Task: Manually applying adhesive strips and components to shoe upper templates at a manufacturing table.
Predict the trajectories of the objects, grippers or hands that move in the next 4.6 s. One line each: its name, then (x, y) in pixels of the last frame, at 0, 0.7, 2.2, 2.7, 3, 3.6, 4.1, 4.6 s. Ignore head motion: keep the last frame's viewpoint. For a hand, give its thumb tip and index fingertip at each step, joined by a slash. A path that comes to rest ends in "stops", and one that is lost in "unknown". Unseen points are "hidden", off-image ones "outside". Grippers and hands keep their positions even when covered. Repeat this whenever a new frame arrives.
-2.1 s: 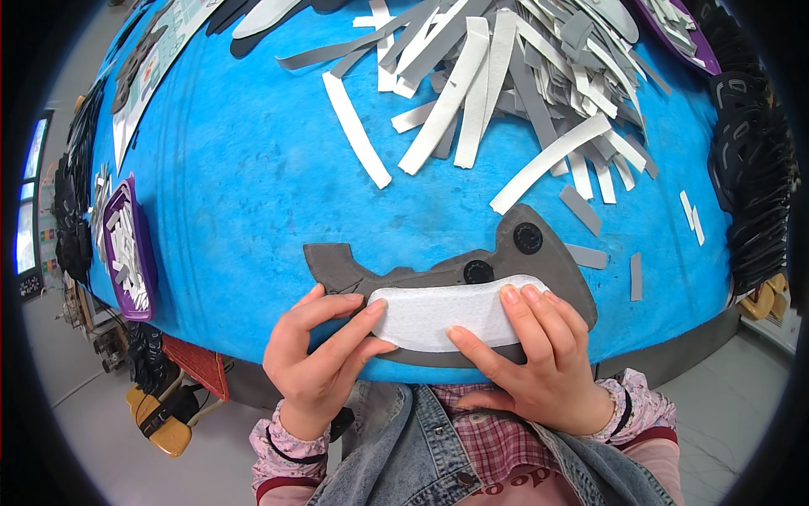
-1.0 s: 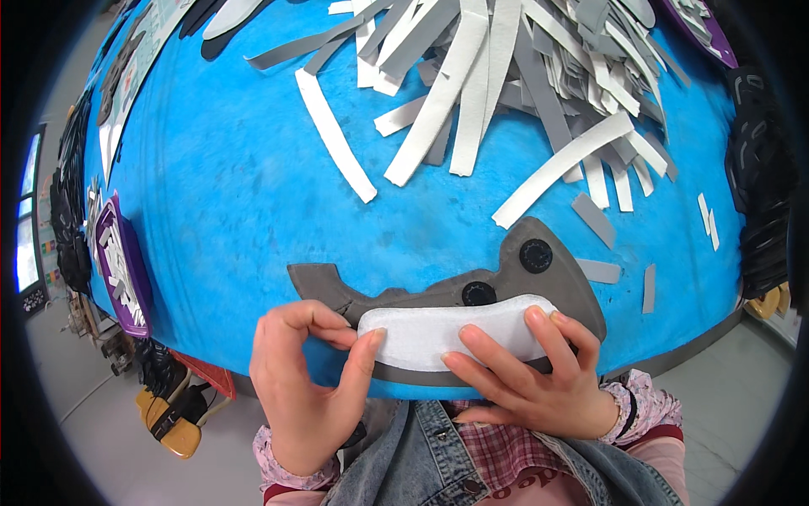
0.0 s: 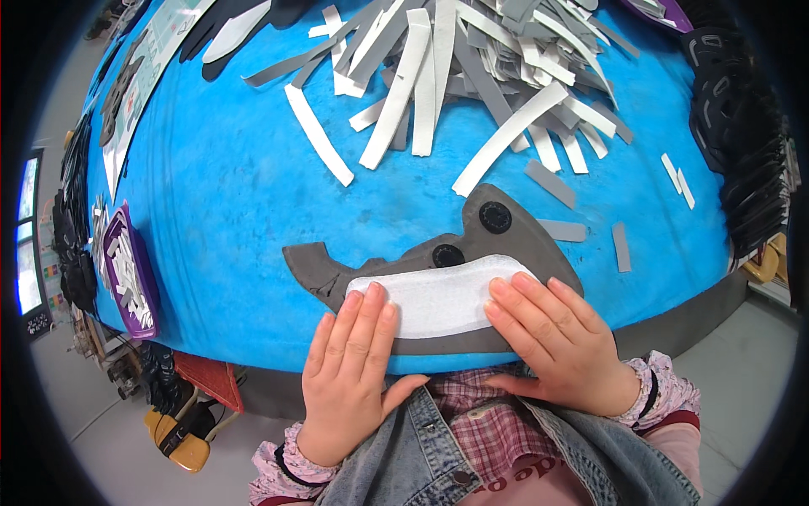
black shoe upper with grey backing: (436, 266) (476, 320) (731, 204) (735, 195) (740, 197) (728, 204) (728, 176) (738, 174)
white oblong adhesive pad: (437, 300) (456, 356) hidden hidden hidden hidden hidden hidden
left hand: (426, 372)/(388, 302) (387, 382)/(412, 368) (382, 453)/(394, 459) (423, 442)/(453, 442) (452, 447)/(482, 444) (449, 436)/(470, 424) (472, 433)/(501, 419) (450, 436)/(480, 423)
right hand: (496, 372)/(493, 301) (459, 367)/(435, 341) (743, 212)/(748, 212) (756, 161)/(759, 177) (765, 140)/(766, 163) (707, 203)/(742, 209) (710, 161)/(748, 177) (709, 175)/(754, 189)

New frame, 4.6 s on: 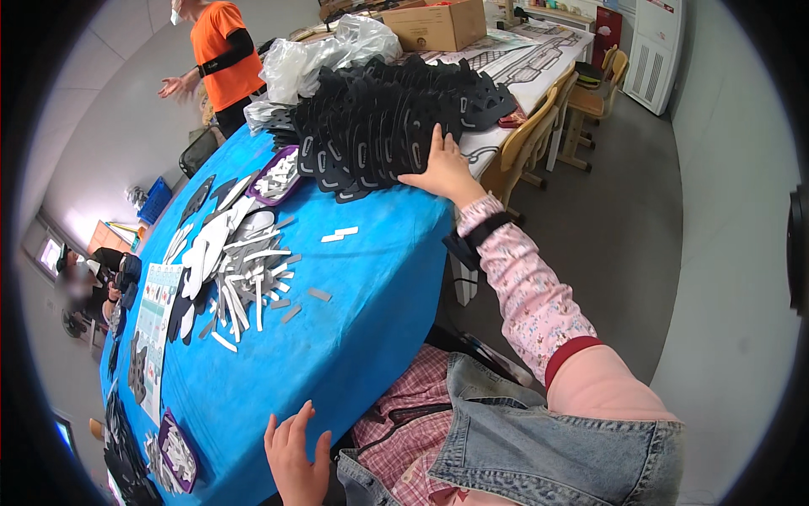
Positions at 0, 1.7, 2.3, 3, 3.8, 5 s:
black shoe upper with grey backing: (423, 142) (286, 329) (297, 337) (289, 334) (303, 356) (307, 362)
left hand: (321, 433)/(306, 404) (284, 379)/(288, 366) (293, 387)/(281, 375) (278, 386)/(268, 374) (243, 420)/(258, 398) (265, 414)/(282, 401)
right hand: (402, 179)/(439, 125) (344, 345)/(344, 317) (306, 342)/(301, 333) (318, 291)/(297, 318) (336, 307)/(322, 311) (332, 306)/(328, 317)

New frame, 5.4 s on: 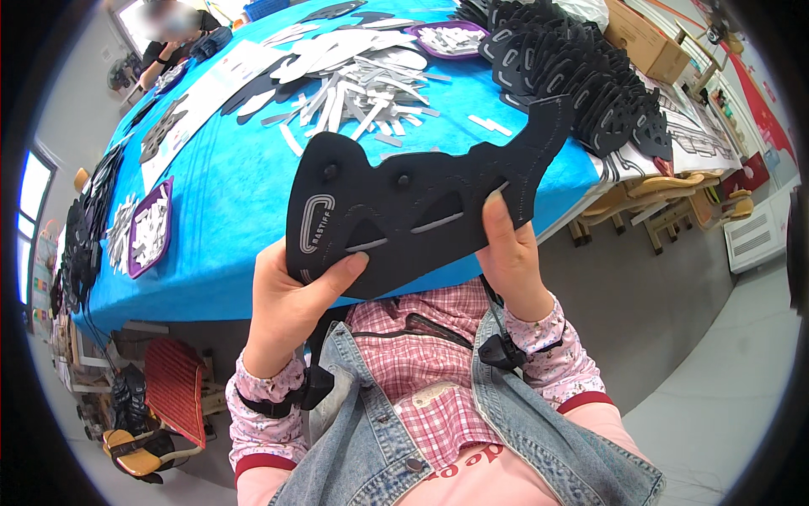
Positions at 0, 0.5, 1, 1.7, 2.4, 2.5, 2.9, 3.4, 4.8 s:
black shoe upper with grey backing: (411, 209) (618, 136) (602, 137) (615, 136) stops
printed poster board: (196, 101) (196, 101) (196, 101) (196, 101) (196, 101) (208, 96) (217, 94) (208, 76) (211, 83)
black shoe upper with cutouts: (163, 126) (163, 126) (163, 126) (163, 126) (163, 126) (163, 126) (163, 126) (163, 126) (186, 132)
left hand: (360, 260)/(353, 237) (280, 234)/(288, 203) (293, 223)/(298, 193) (226, 128)/(226, 118) (177, 167)/(159, 175) (161, 176)/(147, 195) (149, 183)/(151, 191) (157, 144)/(158, 139) (185, 156)/(178, 159)
right hand: (481, 208)/(464, 181) (637, 151)/(624, 155) (608, 145)/(639, 154) (505, 127)/(504, 107) (488, 147)/(482, 140) (487, 148)/(481, 142) (488, 151)/(484, 145) (476, 153)/(474, 142) (475, 158)/(471, 151)

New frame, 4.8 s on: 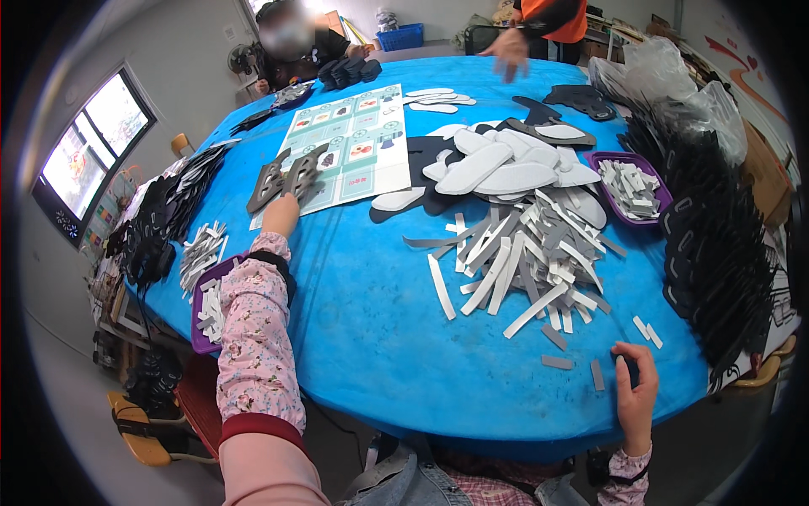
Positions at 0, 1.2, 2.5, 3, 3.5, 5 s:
black shoe upper with cutouts: (303, 173) (315, 153) (530, 319) (534, 330) (534, 326) (381, 282)
black shoe upper with cutouts: (268, 181) (268, 181) (268, 181) (271, 183) (271, 114) hidden
left hand: (296, 203)/(288, 202) (276, 210)/(288, 201) (285, 214)/(279, 201) (288, 209)/(274, 207) (256, 152)/(257, 142) (356, 350)/(382, 352)
right hand: (621, 360)/(619, 348) (617, 354)/(617, 342) (577, 356)/(583, 341) (584, 360)/(591, 342) (584, 356)/(589, 341) (589, 366)/(598, 342)

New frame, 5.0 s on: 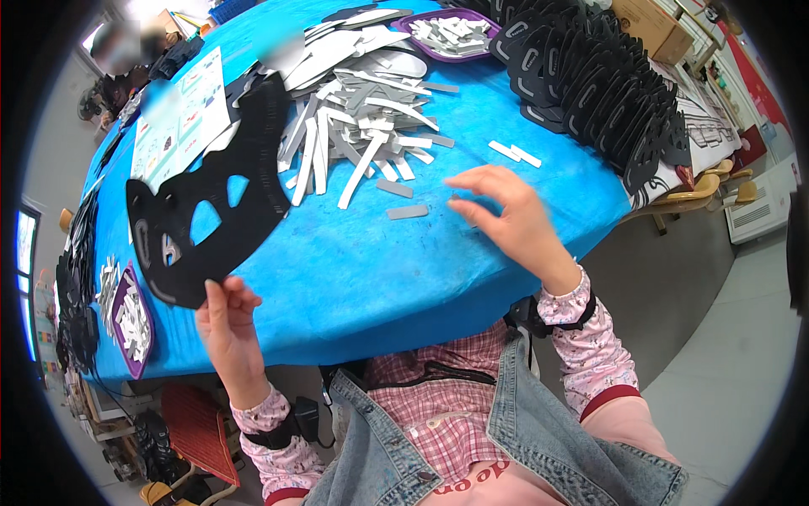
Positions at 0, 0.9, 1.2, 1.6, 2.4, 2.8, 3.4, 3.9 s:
black shoe upper with cutouts: (212, 215) (228, 233) (281, 215) (358, 247) (356, 254) (356, 255) (357, 253) (350, 266)
short grey adhesive strip: (407, 211) (401, 251) (394, 223) hidden hidden hidden hidden hidden
left hand: (205, 285)/(229, 277) (221, 298)/(243, 302) (250, 286)/(275, 288) (327, 289)/(329, 289) (327, 306)/(324, 301) (327, 310)/(315, 298) (329, 308)/(313, 294) (326, 304)/(313, 292)
right hand: (455, 206)/(453, 178) (426, 253)/(407, 247) (436, 218)/(421, 187) (439, 243)/(440, 239) (436, 250)/(445, 234) (436, 252)/(451, 237) (433, 252)/(454, 239) (444, 237)/(467, 197)

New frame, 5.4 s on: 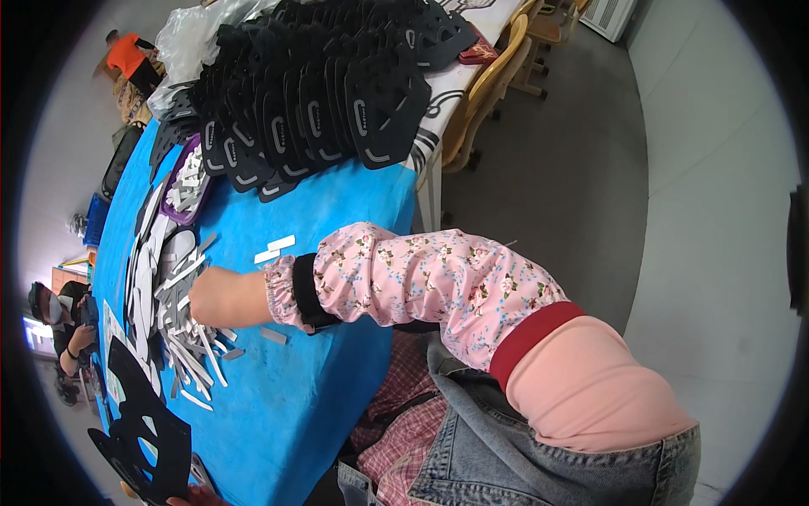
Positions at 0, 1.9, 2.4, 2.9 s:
black shoe upper with cutouts: (145, 430) (203, 403) (206, 402) (275, 383)
left hand: (171, 498)/(179, 484) (217, 467)/(223, 450) (219, 470)/(229, 453) (278, 457)/(246, 448)
right hand: (218, 312)/(219, 311) (248, 369)/(239, 349) (291, 292)/(272, 291) (300, 350)/(305, 341)

